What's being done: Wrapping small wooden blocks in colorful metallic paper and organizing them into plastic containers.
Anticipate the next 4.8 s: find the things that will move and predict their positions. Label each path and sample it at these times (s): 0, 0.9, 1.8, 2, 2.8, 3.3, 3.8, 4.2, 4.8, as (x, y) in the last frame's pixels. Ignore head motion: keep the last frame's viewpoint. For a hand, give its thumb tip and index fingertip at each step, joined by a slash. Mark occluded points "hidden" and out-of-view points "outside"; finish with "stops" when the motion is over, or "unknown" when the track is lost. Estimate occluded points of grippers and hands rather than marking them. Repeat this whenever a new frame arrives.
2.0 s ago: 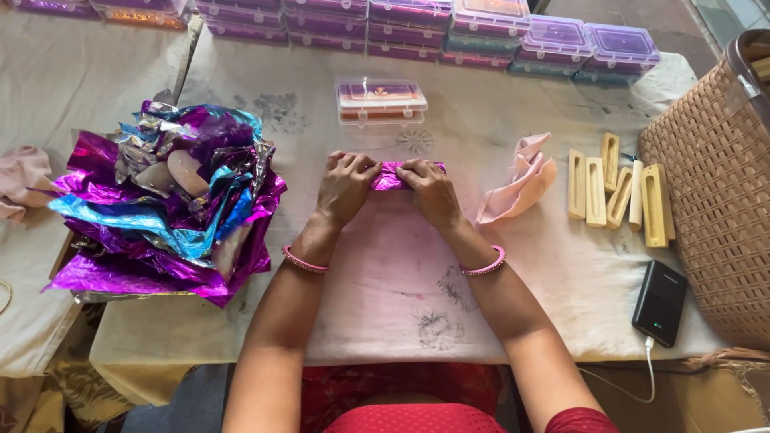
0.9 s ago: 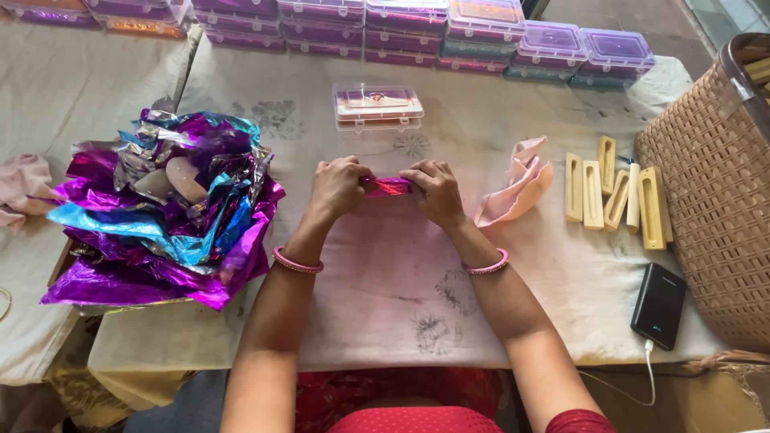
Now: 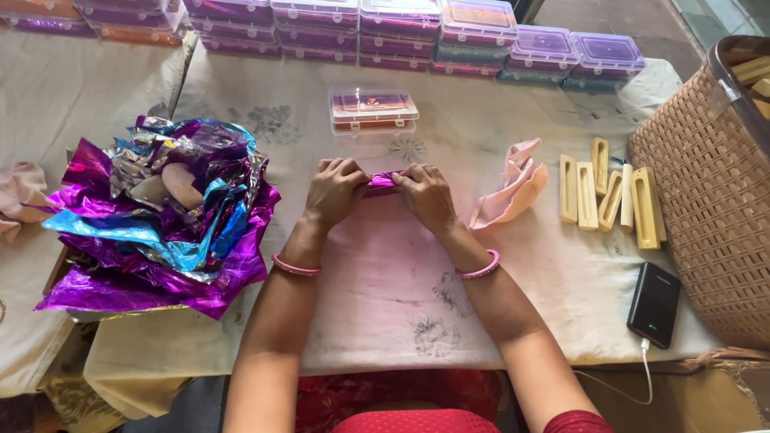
block wrapped in magenta foil: (381, 182) (388, 183) (384, 176) (383, 179) (387, 176) (382, 145) (378, 123) stops
left hand: (367, 182)/(365, 180) (378, 190)/(369, 173) (375, 183)/(367, 168) (359, 146)/(347, 151) (349, 113)/(348, 113) (349, 114)/(344, 97) (343, 111)/(343, 95) (344, 113)/(341, 96) (352, 135)/(338, 100)
right hand: (396, 187)/(394, 176) (407, 178)/(403, 170) (398, 186)/(399, 164) (396, 187)/(397, 165) (404, 184)/(406, 165) (407, 156)/(408, 138) (397, 123)/(399, 112) (391, 118)/(391, 111) (395, 114)/(393, 111)

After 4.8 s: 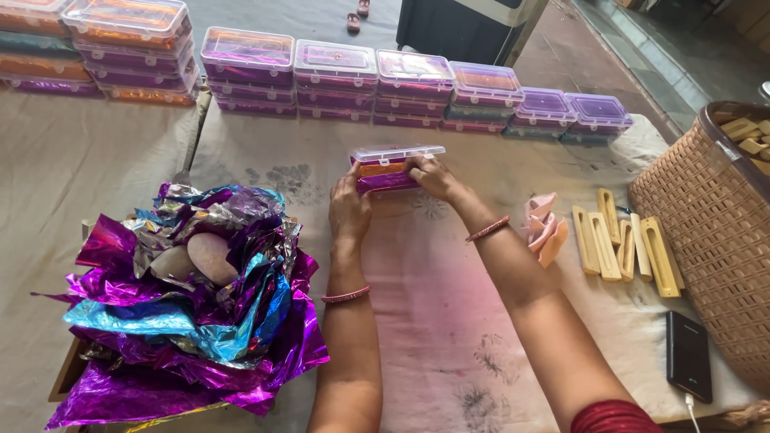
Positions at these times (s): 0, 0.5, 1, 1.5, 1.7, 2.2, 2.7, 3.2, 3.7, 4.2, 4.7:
block wrapped in magenta foil: (392, 180) (395, 181) (399, 182) (392, 182) (391, 184) (389, 183) (389, 183) (379, 182) (392, 183) (550, 158) (564, 118)
clear plastic lidded box: (396, 167) (398, 167) (399, 170) (393, 170) (392, 170) (393, 170) (392, 168) (388, 170) (397, 169) (558, 146) (573, 106)
left hand: (369, 193)/(357, 159) (368, 190)/(365, 175) (363, 187)/(363, 173) (357, 186)/(357, 175) (357, 186)/(357, 175) (355, 186)/(354, 177) (351, 181)/(347, 179) (350, 187)/(341, 167) (361, 193)/(342, 161) (409, 215)/(390, 189) (412, 218)/(393, 193)
right hand: (411, 170)/(407, 167) (413, 170)/(428, 165) (427, 180)/(434, 171) (418, 186)/(432, 177) (417, 187)/(435, 178) (407, 191)/(428, 184) (412, 191)/(429, 185) (395, 203)/(397, 173) (415, 184)/(409, 173) (565, 155)/(566, 150) (579, 114)/(579, 105)

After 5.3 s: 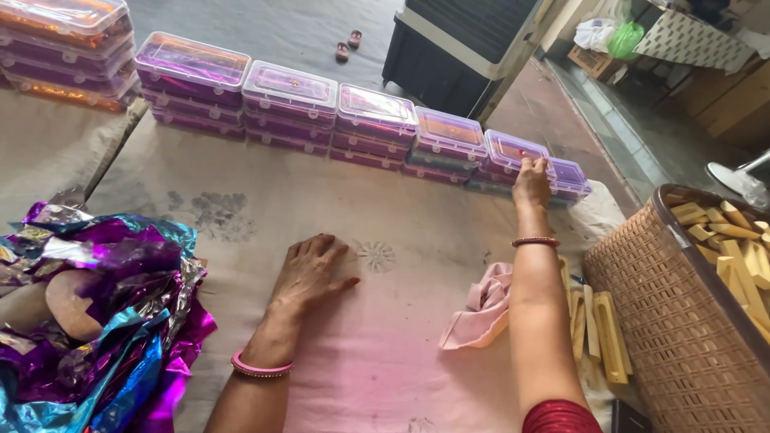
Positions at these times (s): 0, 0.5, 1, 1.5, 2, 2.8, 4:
pink cloth: (481, 309) (481, 309) (481, 309) (481, 309) (481, 309) (481, 309) (388, 283)
slotted wooden block: hidden hidden hidden (545, 340) (540, 297) (350, 302) (345, 290)
slotted wooden block: (534, 328) (534, 328) (534, 328) (534, 328) (536, 314) (352, 344) (352, 344)
left hand: (354, 282)/(342, 247) (357, 285)/(346, 248) (348, 288)/(341, 255) (327, 298)/(312, 260) (335, 298)/(318, 260) (323, 296)/(324, 277) (334, 276)/(335, 266)
right hand: (527, 173)/(526, 157) (507, 201)/(511, 163) (530, 287)/(555, 277) (535, 287)/(540, 284) (525, 305)/(546, 292) (381, 277)/(401, 253) (364, 275)/(369, 262)

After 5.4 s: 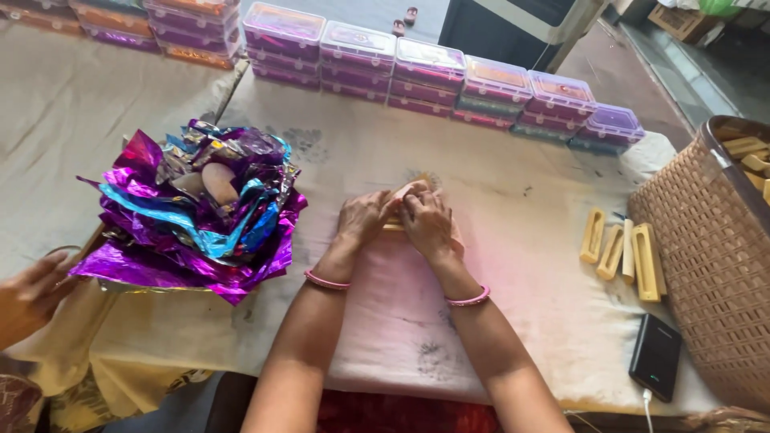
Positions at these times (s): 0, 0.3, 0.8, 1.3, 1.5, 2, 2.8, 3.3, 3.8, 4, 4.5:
pink cloth: (421, 198) (411, 203) (414, 214) (411, 204) (415, 207) (439, 196) (432, 186) (433, 193) (434, 188) (443, 190) (441, 190)
slotted wooden block: (397, 202) (398, 199) (404, 201) (400, 194) (401, 193) (403, 199) (397, 197) (399, 196) (414, 198) (409, 195) (406, 198)
left hand: (397, 198)/(387, 190) (398, 205)/(387, 193) (396, 197)/(391, 197) (393, 207)/(386, 185) (393, 204)/(386, 187) (398, 214)/(386, 198) (398, 210)/(386, 193) (394, 208)/(384, 190) (401, 205)/(392, 189) (402, 208)/(401, 182) (403, 211)/(405, 181)
right hand: (400, 207)/(406, 196) (401, 211)/(407, 200) (393, 218)/(394, 208) (403, 210)/(397, 206) (399, 214)/(399, 206) (418, 198)/(424, 191) (408, 203)/(407, 190) (414, 201)/(413, 191) (410, 197)/(409, 189) (423, 194)/(426, 189) (419, 201)/(418, 190)

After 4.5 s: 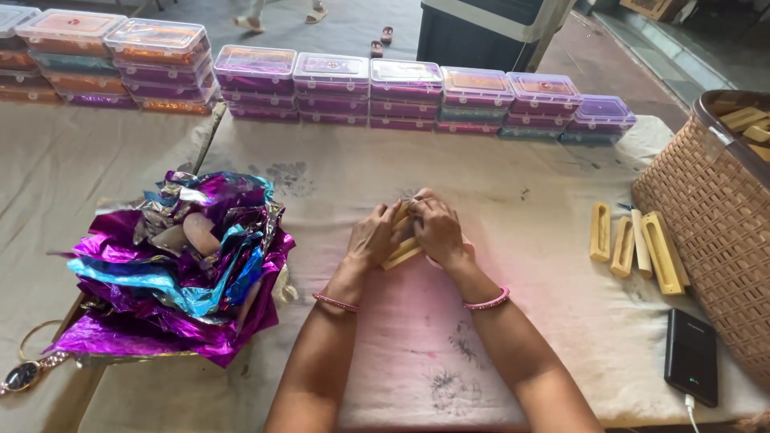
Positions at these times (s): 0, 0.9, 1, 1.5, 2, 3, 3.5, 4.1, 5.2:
pink cloth: (430, 204) (403, 195) (399, 198) (403, 194) (420, 212) (412, 211) (431, 204) (432, 217) (435, 213)
slotted wooden block: (401, 218) (392, 180) (399, 181) (399, 191) (415, 200) (410, 201) (409, 200) (403, 193) (418, 202)
left hand: (400, 231)/(397, 200) (384, 204)/(394, 205) (379, 200)/(396, 195) (377, 196)/(395, 210) (402, 212)/(411, 212) (381, 199)/(405, 209) (408, 219)/(404, 200) (388, 201)/(407, 200) (409, 214)/(412, 203)
right hand: (415, 218)/(412, 208) (401, 223)/(395, 201) (387, 239)/(385, 203) (395, 227)/(390, 199) (419, 213)/(423, 201) (388, 237)/(386, 222) (427, 206)/(433, 199) (395, 231)/(396, 217) (406, 229)/(416, 219)

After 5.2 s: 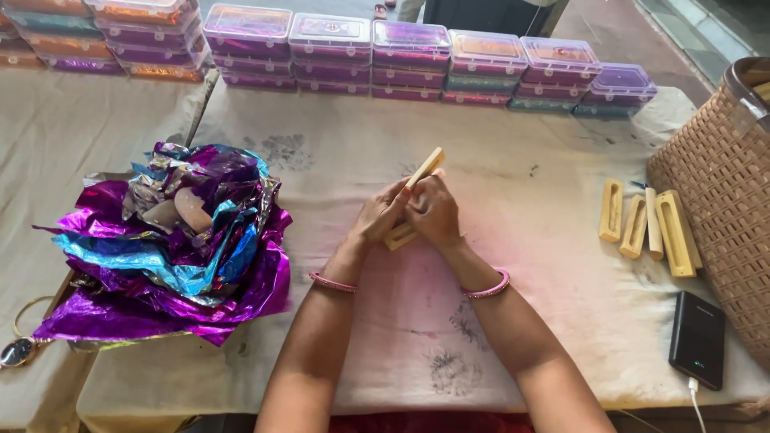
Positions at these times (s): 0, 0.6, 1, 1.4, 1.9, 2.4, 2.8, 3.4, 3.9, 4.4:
pink cloth: (438, 186) (442, 194) (455, 180) (443, 194) (448, 172) (443, 169) (425, 198) (431, 170) (448, 166) (424, 164)
slotted wooden block: (420, 174) (415, 172) (427, 183) (414, 169) (412, 171) (413, 180) (404, 173) (401, 180) (405, 178) hidden
slotted wooden block: (407, 232) (407, 232) (407, 232) (407, 232) (407, 232) (407, 232) (407, 232) (407, 232) (418, 198) (405, 189)
left hand: (410, 187)/(414, 175) (404, 183)/(408, 173) (420, 194)/(419, 181) (402, 179)/(410, 175) (412, 187)/(409, 172) (399, 183)/(406, 177) (388, 172)/(405, 164) (409, 201)/(402, 180) (412, 213)/(409, 189) (404, 182)/(403, 173)
right hand: (407, 202)/(417, 192) (396, 214)/(401, 191) (440, 176)/(451, 173) (395, 219)/(395, 196) (450, 169)/(452, 170) (424, 181)/(434, 173) (388, 228)/(390, 214) (433, 184)/(429, 176) (455, 176)/(454, 161) (428, 191)/(420, 173)

